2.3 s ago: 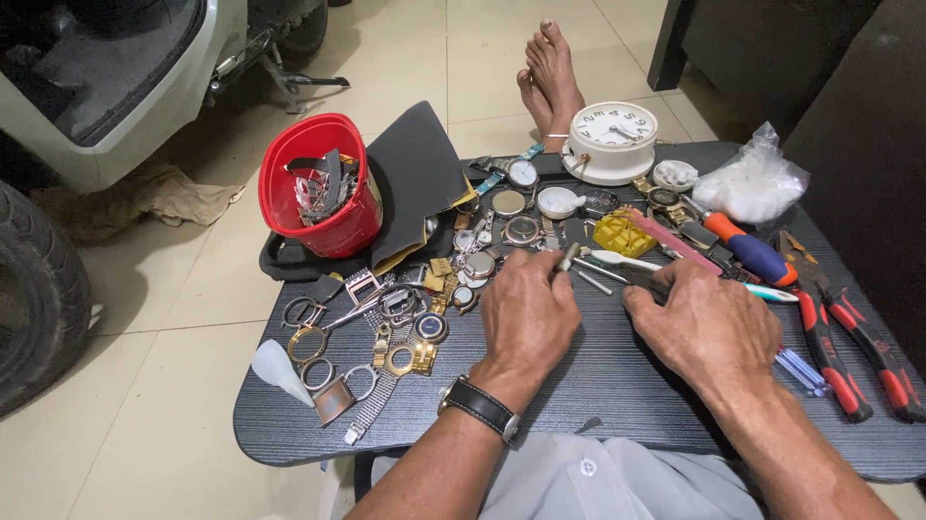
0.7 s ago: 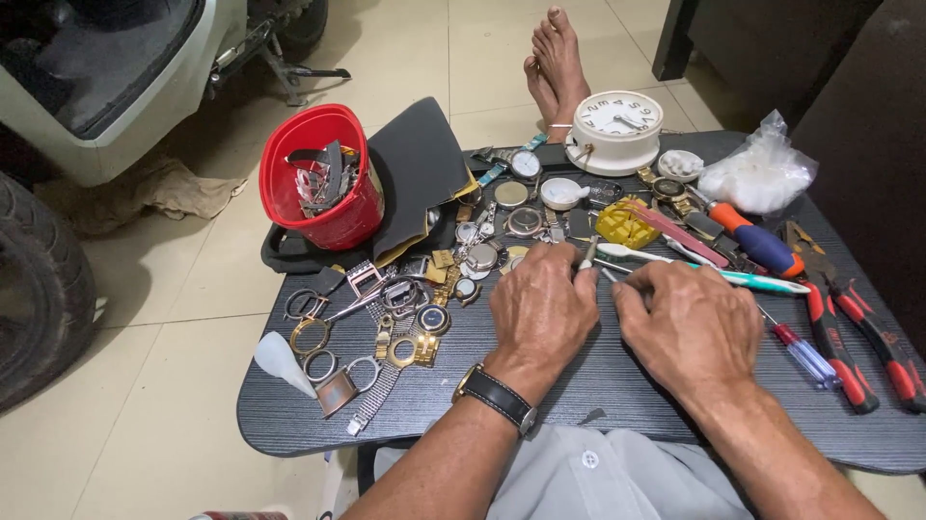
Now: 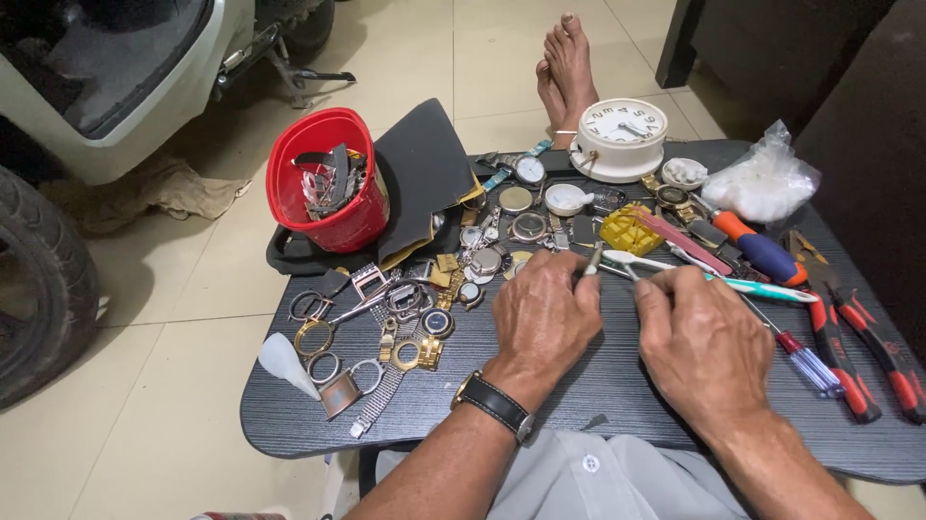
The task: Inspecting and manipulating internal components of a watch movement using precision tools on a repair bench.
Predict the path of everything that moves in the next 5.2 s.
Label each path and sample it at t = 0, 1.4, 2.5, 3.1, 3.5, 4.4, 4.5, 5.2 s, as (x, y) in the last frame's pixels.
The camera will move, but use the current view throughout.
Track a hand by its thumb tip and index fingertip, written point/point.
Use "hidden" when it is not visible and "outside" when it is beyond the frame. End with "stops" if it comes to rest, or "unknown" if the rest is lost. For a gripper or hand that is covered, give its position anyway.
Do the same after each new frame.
left hand: (584, 281)/(581, 275) (505, 278)/(520, 252) (323, 173)/(333, 157) (292, 163)/(307, 146) (327, 194)/(336, 175) (322, 186)/(339, 184) (317, 182)/(335, 179) (343, 186)/(328, 179)
right hand: (648, 288)/(664, 298) (620, 300)/(619, 273) (617, 301)/(615, 281) stops

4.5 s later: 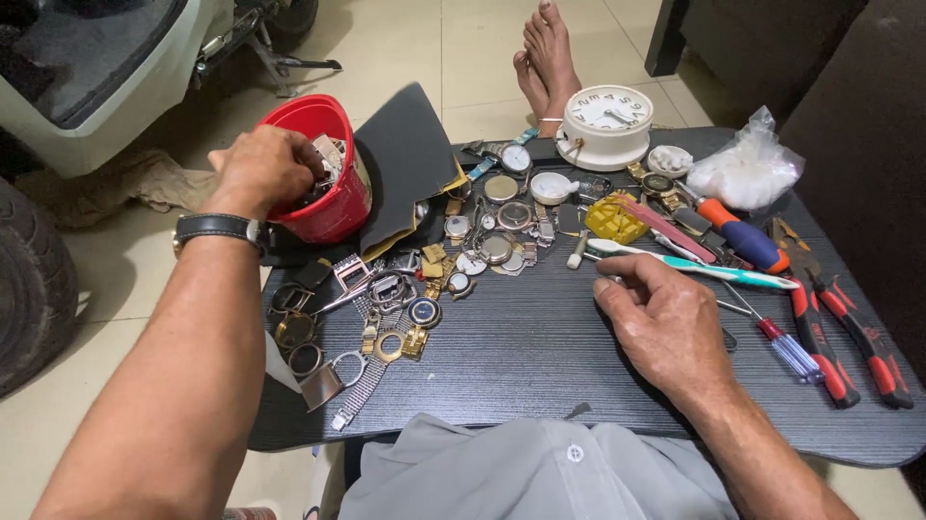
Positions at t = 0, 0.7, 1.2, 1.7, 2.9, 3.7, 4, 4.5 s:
thin silver watch ring: hidden hidden (296, 139) (296, 123) (583, 280) (592, 272) (557, 264) hidden
left hand: (302, 174)/(321, 171) (330, 178)/(314, 171) (282, 145)/(286, 135) (291, 129)/(284, 109) (565, 270)/(575, 264) (574, 272)/(581, 270) (538, 244)/(547, 251) (297, 157)/(299, 153)

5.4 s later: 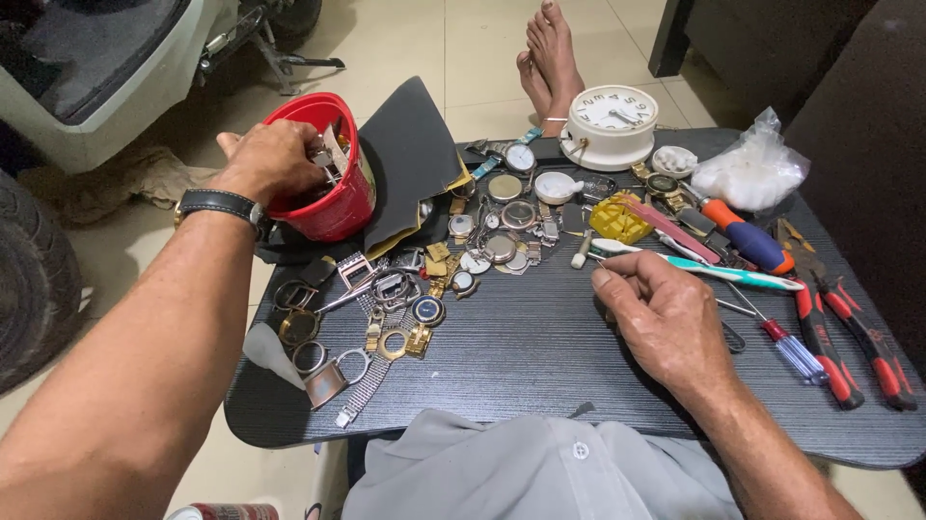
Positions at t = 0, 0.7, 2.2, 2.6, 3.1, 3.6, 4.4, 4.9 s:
left hand: (325, 175)/(321, 162) (324, 183)/(326, 177) (298, 188)/(315, 185) (325, 181)/(328, 164) (297, 151)/(305, 138) (275, 155)/(288, 145) (330, 178)/(343, 169) (334, 178)/(346, 171)

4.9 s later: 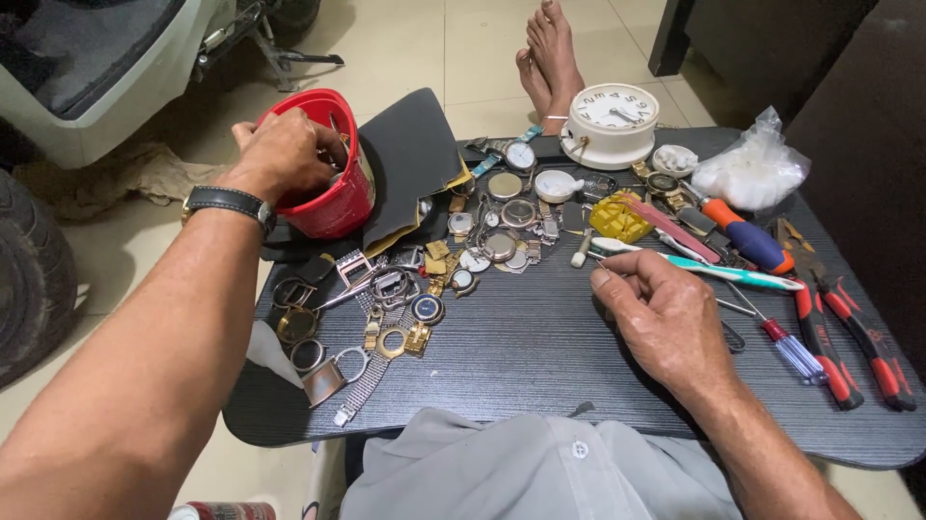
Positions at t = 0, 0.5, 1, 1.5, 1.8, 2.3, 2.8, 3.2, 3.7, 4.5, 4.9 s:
round watch movement with silver dial: hidden hidden hidden (322, 144) (326, 142) (323, 141) (342, 117) (567, 249) (593, 272) (591, 277) (585, 268)
left hand: (333, 173)/(345, 166) (330, 172)/(343, 169) (326, 159)/(326, 161) (305, 127)/(311, 115) (313, 137)/(319, 119) (313, 147)/(303, 99) (338, 126)/(333, 89) (552, 257)/(554, 230) (578, 263)/(590, 256) (586, 260)/(595, 265) (576, 250)/(589, 244)
right hand: (599, 280)/(602, 272) (600, 278)/(602, 272) (602, 277)/(603, 271) (600, 281)/(603, 278) (601, 282)/(604, 279) (601, 282)/(604, 277) (618, 276)/(614, 273) (635, 272)/(618, 264) (594, 286)/(601, 262) (606, 277)/(587, 277) (592, 279)/(587, 273)

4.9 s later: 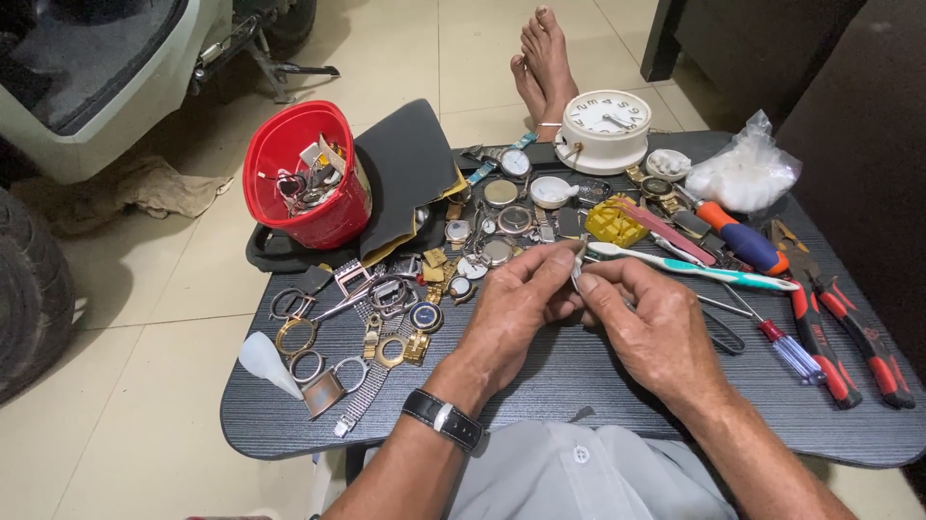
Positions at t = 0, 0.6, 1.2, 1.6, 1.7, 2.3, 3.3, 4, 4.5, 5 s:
round watch movement with silver dial: (577, 272) (573, 270) (570, 269) (569, 267) (570, 268) (572, 277) (579, 271) (575, 272) (573, 278) (540, 271)
white spoked plastic movement holder: hidden hidden hidden hidden hidden hidden (580, 271) (575, 269) (584, 265) (583, 302)
left hand: (568, 254)/(580, 247) (554, 277)/(561, 247) (557, 280)/(560, 245) (553, 277)/(556, 246) (554, 277)/(557, 244) (548, 278)/(564, 249) (556, 269)/(572, 245) (581, 297)/(571, 251) (570, 280)/(572, 253) (535, 290)/(531, 250)
right hand: (584, 282)/(579, 276) (610, 291)/(596, 274) (601, 282)/(594, 264) (610, 272)/(610, 264) (600, 278)/(602, 271) (593, 280)/(594, 276) (606, 272)/(606, 269) (606, 273)/(606, 271) (615, 270)/(613, 270) (607, 294)/(602, 281)

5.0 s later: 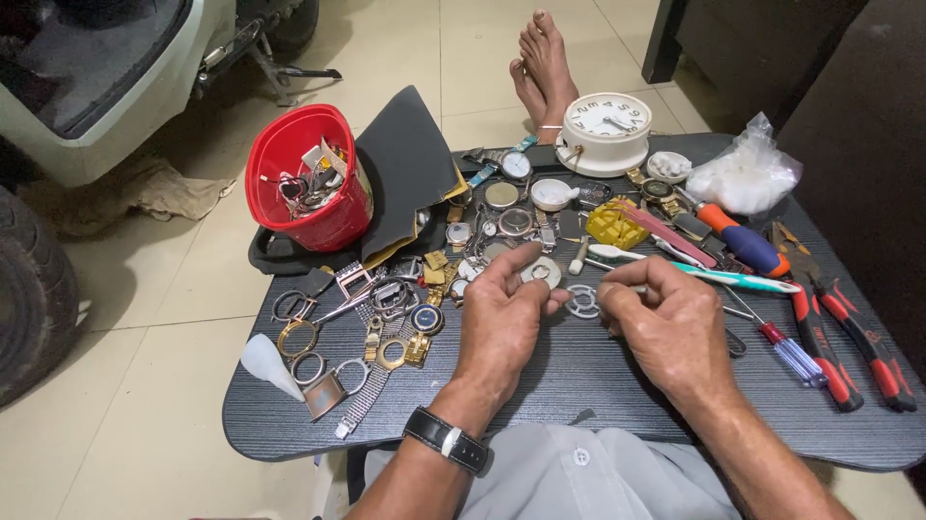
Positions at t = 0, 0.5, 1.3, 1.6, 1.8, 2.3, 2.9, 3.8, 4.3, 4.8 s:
round watch movement with silver dial: (541, 273) (559, 271) (556, 275) (556, 271) (553, 270) (556, 269) (561, 277) (557, 278) (548, 269) (546, 271)
left hand: (537, 292)/(532, 251) (554, 286)/(551, 250) (550, 276)/(555, 257) (545, 278)/(553, 263) (542, 275)/(547, 257) (546, 275)/(551, 260) (548, 277)/(559, 263) (546, 277)/(553, 261) (552, 278)/(549, 243) (549, 274)/(541, 250)
right hand: (609, 296)/(603, 283) (596, 280)/(597, 269) (590, 290)/(592, 286) (590, 297)/(592, 292) (609, 275)/(610, 273) (611, 282)/(610, 280) (605, 282)/(602, 285) (598, 290)/(598, 295) (623, 288)/(614, 263) (587, 296)/(579, 281)

